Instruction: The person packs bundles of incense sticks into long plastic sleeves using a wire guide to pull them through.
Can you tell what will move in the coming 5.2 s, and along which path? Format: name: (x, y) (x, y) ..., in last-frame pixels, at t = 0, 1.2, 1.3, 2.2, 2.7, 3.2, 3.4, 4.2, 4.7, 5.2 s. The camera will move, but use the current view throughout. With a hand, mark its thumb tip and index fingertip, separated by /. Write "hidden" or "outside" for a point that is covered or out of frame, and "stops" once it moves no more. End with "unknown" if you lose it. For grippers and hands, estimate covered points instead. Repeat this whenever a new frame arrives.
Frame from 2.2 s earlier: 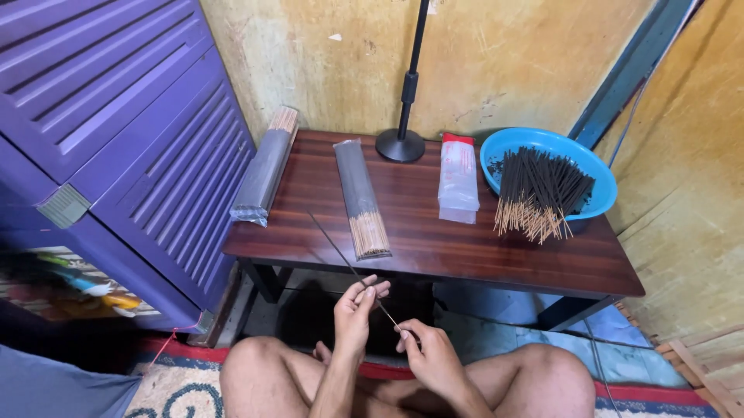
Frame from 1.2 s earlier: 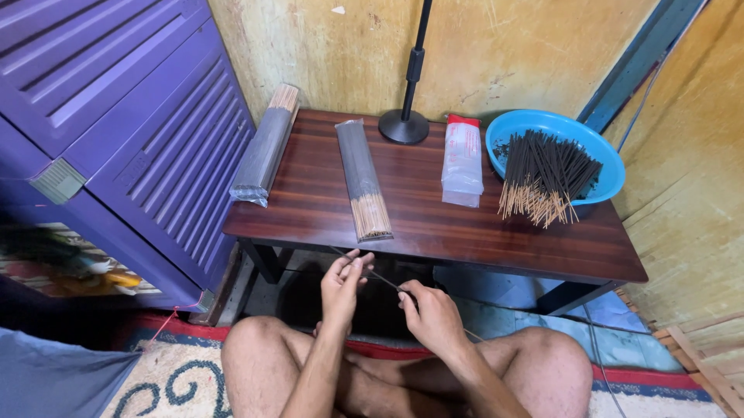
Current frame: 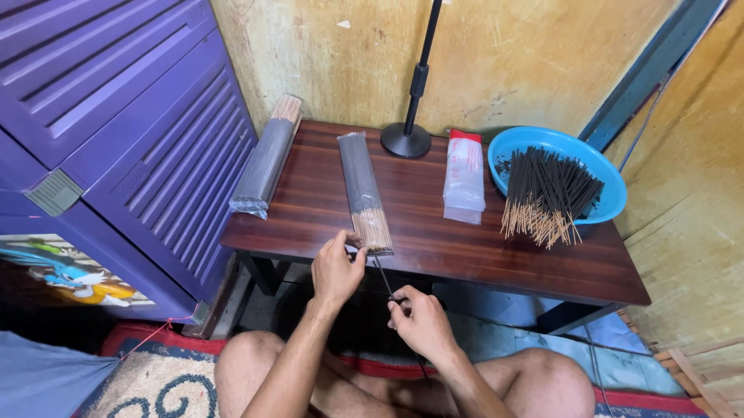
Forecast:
black incense stick: (400, 311) (387, 315) (383, 308) (365, 273) (367, 249) (365, 221) (366, 235) hidden hidden hidden
left hand: (360, 253)/(357, 242) (376, 261)/(371, 277) (371, 255)/(369, 270) (349, 210)/(345, 199) (363, 216)/(359, 193) stops
right hand: (396, 307)/(394, 303) (377, 287)/(372, 283) (373, 290)/(372, 283) (364, 273)/(355, 278) (370, 277)/(367, 290) (371, 253)/(366, 270) (373, 276)/(367, 292) (370, 256)/(387, 236) (376, 248)/(395, 223) (373, 252)/(390, 225)

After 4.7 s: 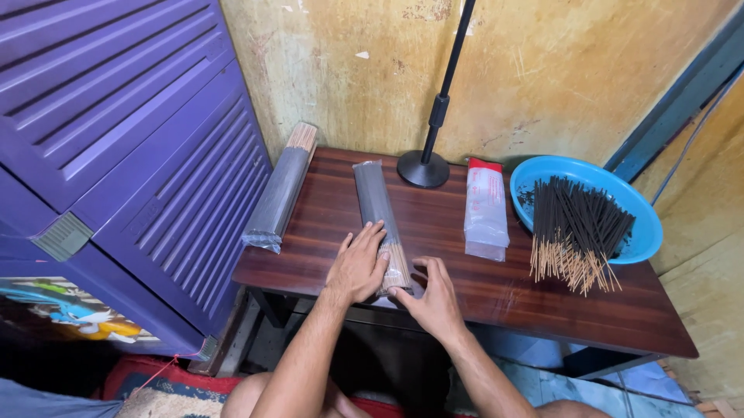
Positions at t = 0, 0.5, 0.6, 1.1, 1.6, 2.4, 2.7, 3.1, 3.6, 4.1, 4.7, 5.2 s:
left hand: (384, 257)/(382, 233) (384, 256)/(382, 233) (383, 256)/(382, 234) (384, 256)/(382, 234) (384, 256)/(382, 234) (384, 257)/(382, 235) (384, 257)/(381, 235) (387, 258)/(382, 235) (392, 262)/(382, 234) (393, 260)/(383, 233) (399, 291)/(393, 276) (395, 286)/(391, 283)
right hand: (396, 292)/(416, 265) (393, 295)/(411, 267) (391, 295)/(407, 268) (386, 298)/(403, 264) (384, 293)/(398, 262) (388, 296)/(404, 261) (396, 293)/(409, 263) (402, 292)/(414, 267) (400, 291)/(414, 267) (408, 291)/(410, 284) stops

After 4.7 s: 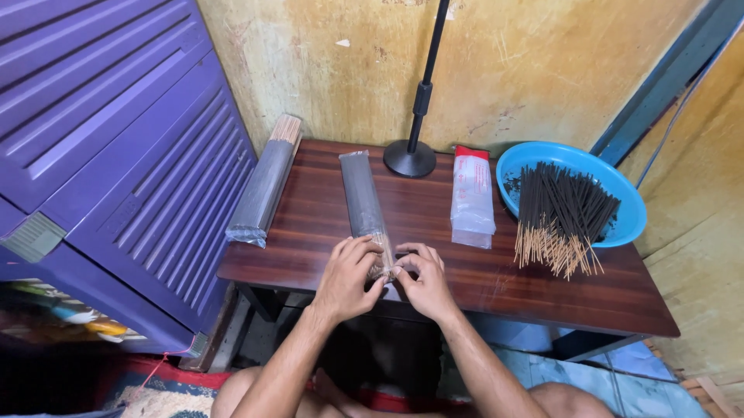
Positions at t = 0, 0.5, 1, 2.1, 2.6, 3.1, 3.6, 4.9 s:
left hand: (387, 281)/(380, 266) (383, 277)/(379, 274) (379, 274)/(373, 274) (371, 271)/(371, 266) (380, 274)/(377, 270) (375, 269)/(373, 271) (384, 284)/(380, 269) (380, 279)/(379, 273)

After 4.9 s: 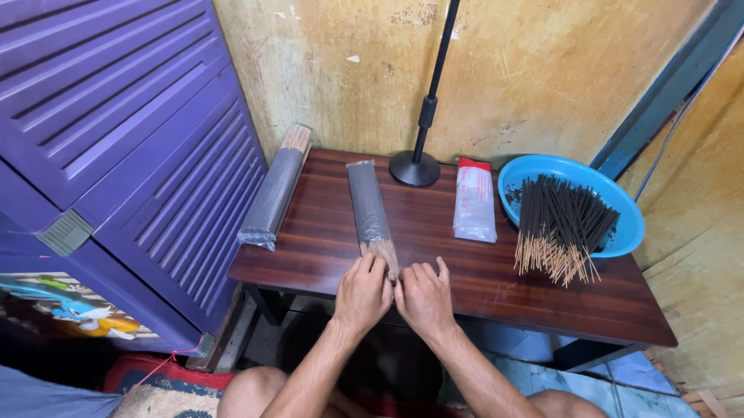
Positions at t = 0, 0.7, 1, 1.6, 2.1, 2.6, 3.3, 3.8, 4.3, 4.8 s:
black incense stick: hidden hidden hidden hidden hidden hidden hidden (526, 226) (491, 232) (417, 266)
left hand: (384, 280)/(383, 274) (377, 288)/(376, 280) (377, 285)/(374, 282) (369, 288)/(367, 282) (376, 291)/(374, 284) (392, 288)/(387, 263) (478, 273)/(474, 264) (514, 252)/(504, 262) (466, 274)/(460, 284) (394, 305)/(391, 309)
right hand: (400, 282)/(403, 280) (398, 281)/(399, 279) (400, 281)/(403, 278) (403, 285)/(410, 285) (406, 287)/(412, 283) (406, 290)/(414, 284) (520, 294)/(525, 296) (522, 300)/(528, 300) (496, 296)/(494, 299) (420, 297)/(414, 294)

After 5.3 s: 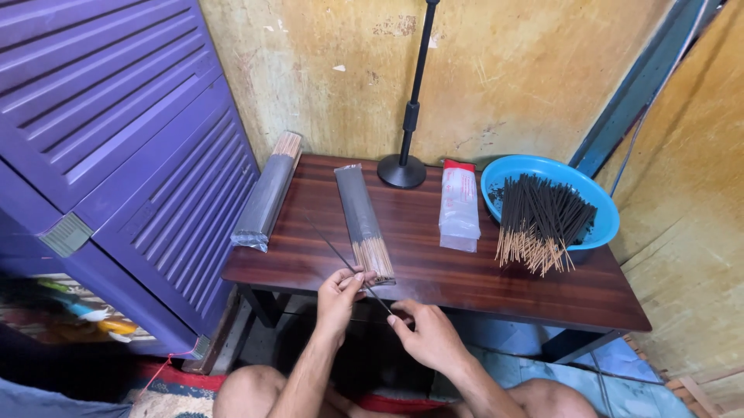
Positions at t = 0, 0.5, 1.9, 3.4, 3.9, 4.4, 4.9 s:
black incense stick: (356, 273) (369, 280) (413, 344) (410, 353) (413, 351) (404, 343) (398, 316)
left hand: (358, 276)/(363, 269) (349, 268)/(351, 259) (368, 285)/(359, 263) (392, 292)/(385, 298) (389, 284)/(388, 298) (387, 283)/(382, 300) (369, 249)/(365, 250)
right hand: (395, 322)/(395, 308) (401, 319)/(391, 315) (403, 315)/(397, 309) (400, 307)/(394, 307) (399, 318)/(396, 312) (394, 319)/(387, 318) (395, 306)/(396, 298)

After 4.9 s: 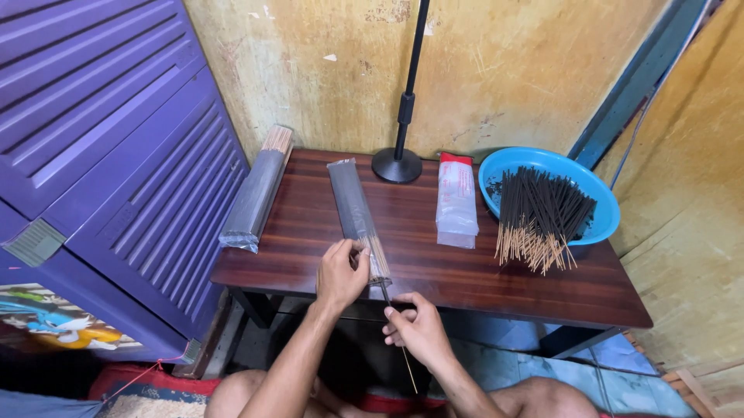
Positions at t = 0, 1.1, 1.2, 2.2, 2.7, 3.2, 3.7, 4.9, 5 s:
black incense stick: (395, 322) (374, 258) (374, 259) hidden hidden hidden hidden hidden hidden
left hand: (364, 253)/(360, 254) (375, 253)/(369, 228) stops
right hand: (391, 311)/(393, 302) (384, 286)/(390, 281) (387, 295)/(393, 289) (380, 290)/(391, 268) (384, 283)/(392, 264) (386, 283)/(392, 265) (385, 282)/(391, 264) (380, 283)/(391, 257) (379, 287)/(391, 257)

